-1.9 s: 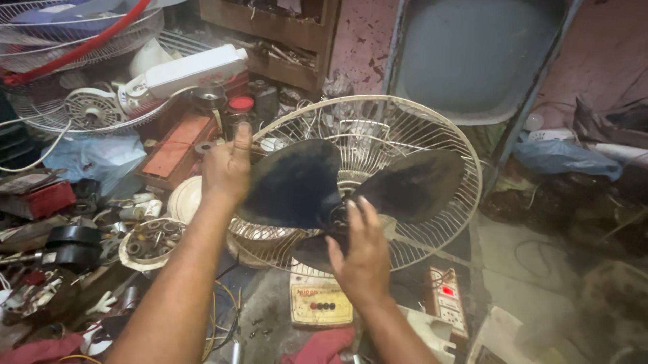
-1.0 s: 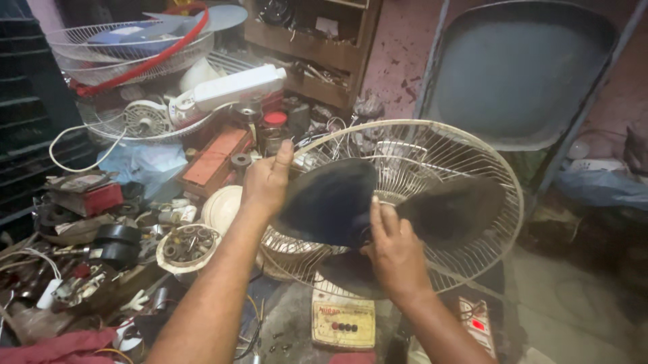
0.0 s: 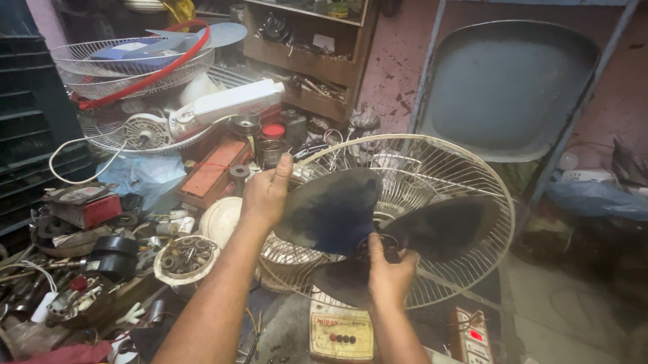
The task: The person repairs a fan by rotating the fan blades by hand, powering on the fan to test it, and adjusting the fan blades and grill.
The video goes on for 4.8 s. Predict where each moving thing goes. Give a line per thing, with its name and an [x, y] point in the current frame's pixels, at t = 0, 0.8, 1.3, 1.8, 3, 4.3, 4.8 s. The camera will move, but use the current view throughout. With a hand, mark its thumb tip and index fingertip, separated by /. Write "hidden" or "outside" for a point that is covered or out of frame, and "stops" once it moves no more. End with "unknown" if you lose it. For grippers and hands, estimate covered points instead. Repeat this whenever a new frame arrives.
right hand: [372, 236]/[396, 249] [401, 248]/[358, 264] [392, 259]/[349, 250] [362, 252]/[383, 217] [375, 248]/[409, 234] [376, 249]/[340, 246] outside/[452, 360]

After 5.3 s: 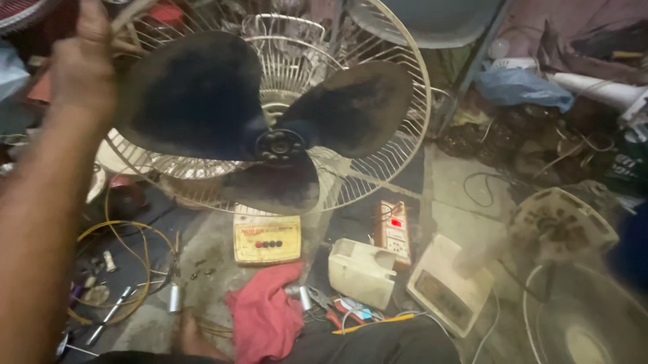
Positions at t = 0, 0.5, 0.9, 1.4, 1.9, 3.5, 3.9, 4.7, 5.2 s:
power plug with black cord: hidden hidden hidden hidden hidden [426, 186] [496, 278] [471, 311] [437, 297]
left hand: [92, 12]/[132, 51] [77, 5]/[107, 60] outside/[58, 79] [160, 212]/[122, 202] [138, 211]/[127, 189] unknown
right hand: [489, 235]/[494, 213] [308, 280]/[307, 239] [276, 263]/[265, 238] [326, 228]/[334, 210] [401, 193]/[387, 176] [427, 191]/[431, 185] [515, 268]/[505, 254] [473, 307]/[479, 299] [438, 302]/[434, 286]

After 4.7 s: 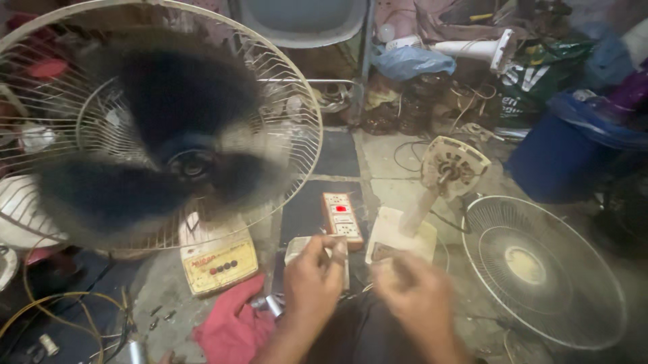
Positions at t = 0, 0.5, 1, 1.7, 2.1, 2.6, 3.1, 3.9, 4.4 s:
power plug with black cord: [385, 271] [353, 269] [353, 261] [434, 238] [309, 265] outside outside outside outside
left hand: [342, 246]/[337, 239] [329, 243]/[332, 247] [324, 301]/[326, 295] [313, 360]/[311, 344] outside/[333, 346] outside outside/[477, 340] [398, 309]/[418, 300] [398, 312]/[416, 302]
right hand: [384, 267]/[390, 258] [358, 273]/[354, 260] [374, 267]/[355, 264] [450, 237]/[426, 235] [306, 278]/[293, 282] outside outside outside outside

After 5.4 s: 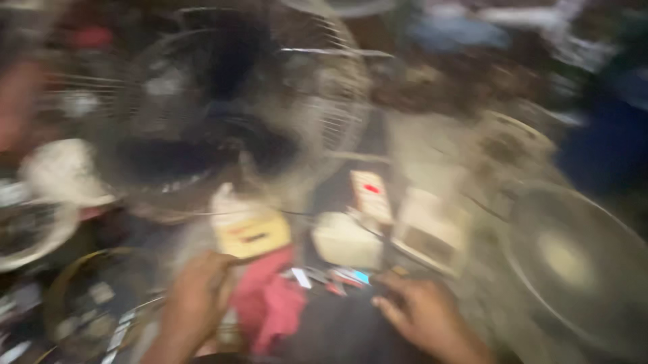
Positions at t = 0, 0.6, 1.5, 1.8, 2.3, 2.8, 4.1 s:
left hand: [227, 276]/[228, 263] [10, 253]/[9, 240] outside outside outside outside outside
right hand: [381, 303]/[376, 279] [312, 149]/[309, 140] [310, 129]/[309, 114] [303, 131]/[308, 113] [310, 116]/[288, 112] stops

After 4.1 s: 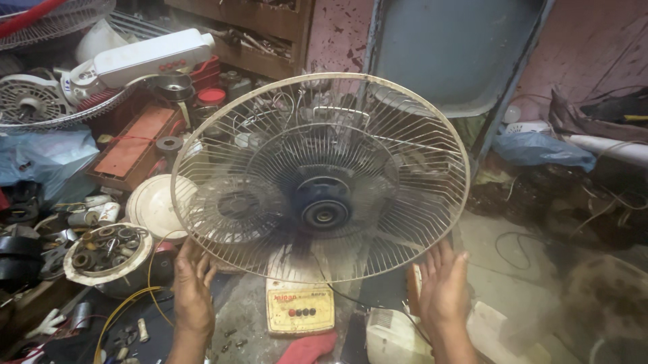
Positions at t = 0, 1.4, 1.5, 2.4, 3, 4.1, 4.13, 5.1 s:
cream table fan with wire grill: [321, 179] [321, 179] [321, 179] [321, 179] [321, 179] [321, 179] [321, 179] [334, 182]
left hand: [177, 261]/[191, 238] [172, 261]/[200, 243] [170, 261]/[200, 241] [175, 264]/[201, 242] [178, 265]/[204, 243] [233, 252]/[188, 226] [232, 249]/[187, 221] [136, 135]/[185, 130]
right hand: [469, 253]/[438, 234] [463, 258]/[431, 241] [462, 259]/[430, 242] [461, 261]/[430, 240] [463, 262]/[431, 242] [476, 239]/[450, 222] [481, 232]/[453, 214] [493, 166]/[441, 163]

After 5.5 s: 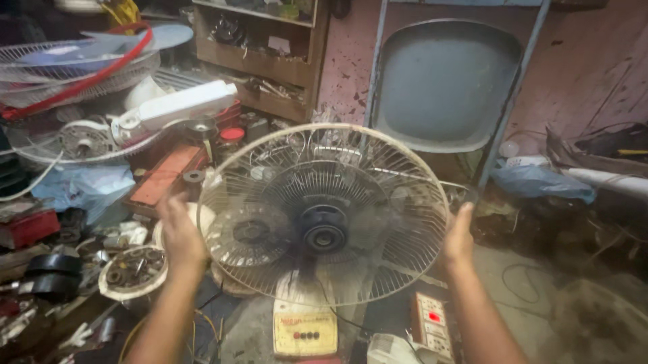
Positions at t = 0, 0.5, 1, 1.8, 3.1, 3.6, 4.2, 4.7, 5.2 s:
left hand: [179, 198]/[193, 185] outside/[296, 354] outside/[314, 336] [181, 170]/[206, 174] [182, 176]/[202, 172] [183, 180]/[216, 182] [185, 189]/[197, 185] [186, 185]/[203, 188] [193, 192]/[190, 172]
right hand: [470, 204]/[429, 202] [470, 218]/[431, 214] [471, 216]/[428, 214] [462, 203]/[449, 200] [464, 209]/[435, 224] [465, 210]/[438, 217] [461, 208]/[432, 223] [462, 207]/[437, 217] [463, 207]/[438, 212]

